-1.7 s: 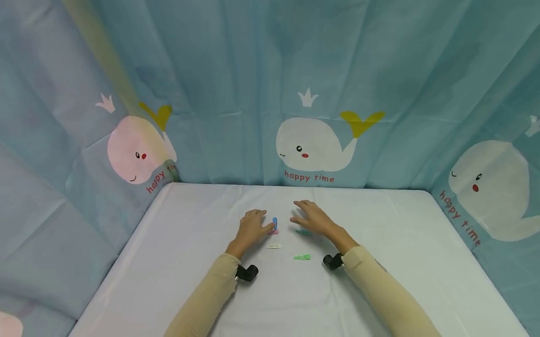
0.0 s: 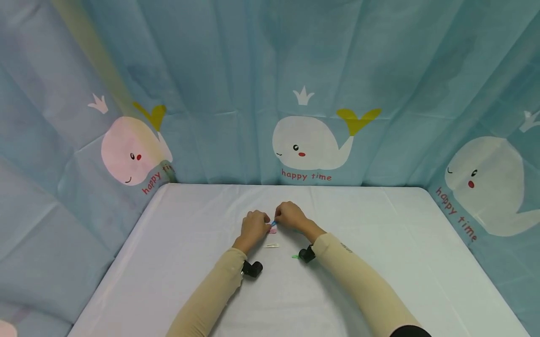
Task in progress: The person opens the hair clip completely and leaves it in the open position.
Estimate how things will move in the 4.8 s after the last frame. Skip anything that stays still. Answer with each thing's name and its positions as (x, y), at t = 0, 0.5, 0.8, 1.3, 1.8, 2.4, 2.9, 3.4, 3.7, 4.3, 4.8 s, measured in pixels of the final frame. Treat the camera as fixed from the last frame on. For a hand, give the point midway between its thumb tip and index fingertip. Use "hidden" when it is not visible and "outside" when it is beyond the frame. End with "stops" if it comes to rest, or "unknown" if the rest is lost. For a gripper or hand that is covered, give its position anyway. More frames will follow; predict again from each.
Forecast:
right hand: (270, 221) (272, 221) (274, 223) (277, 221) (277, 222) (279, 220) stops

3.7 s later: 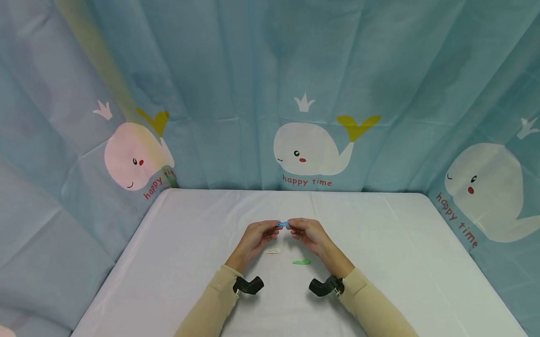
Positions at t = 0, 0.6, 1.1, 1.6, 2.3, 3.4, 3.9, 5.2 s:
blue hair clip: (284, 225) (283, 224) (283, 224) (282, 224) (282, 222) (280, 219) (277, 216) (266, 217)
left hand: (272, 223) (272, 224) (272, 223) (272, 224) (271, 222) (269, 219) (266, 216) (255, 218)
right hand: (284, 223) (283, 223) (282, 223) (282, 223) (282, 222) (281, 219) (278, 217) (267, 218)

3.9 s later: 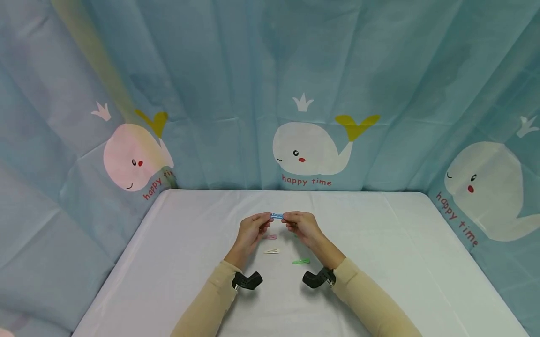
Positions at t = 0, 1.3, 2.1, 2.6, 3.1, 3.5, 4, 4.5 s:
blue hair clip: (277, 216) (266, 217) (266, 222) stops
left hand: (265, 216) (255, 219) (254, 224) (255, 226) (255, 234) (257, 236) stops
right hand: (277, 217) (267, 218) (267, 222) (269, 223) (271, 229) (270, 233) stops

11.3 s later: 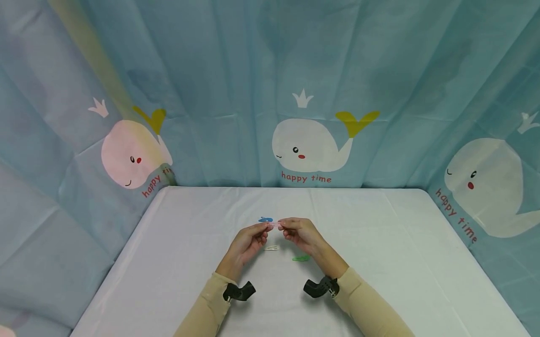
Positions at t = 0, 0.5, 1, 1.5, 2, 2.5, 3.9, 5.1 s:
pink hair clip: (275, 224) (276, 222) (275, 221) (271, 220) (268, 221) (266, 225) (267, 232) (268, 232)
left hand: (262, 225) (263, 223) (263, 221) (260, 221) (256, 222) (254, 227) (254, 233) (261, 252)
right hand: (274, 224) (276, 221) (276, 219) (271, 220) (268, 222) (266, 224) (269, 231) (269, 251)

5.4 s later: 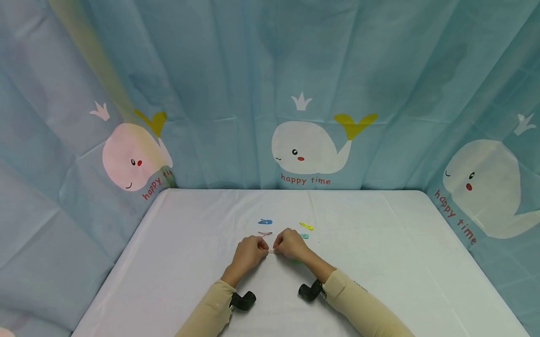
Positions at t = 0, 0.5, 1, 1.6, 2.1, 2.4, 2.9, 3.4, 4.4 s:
white hair clip: (271, 250) (271, 247) (273, 245) (274, 240) (275, 238) (275, 238) (277, 237) (277, 235) (277, 233)
left hand: (260, 254) (261, 250) (263, 247) (266, 243) (267, 241) (267, 241) (269, 240) (268, 237) (268, 233)
right hand: (269, 253) (269, 249) (271, 246) (272, 242) (273, 239) (273, 239) (276, 237) (276, 234) (277, 232)

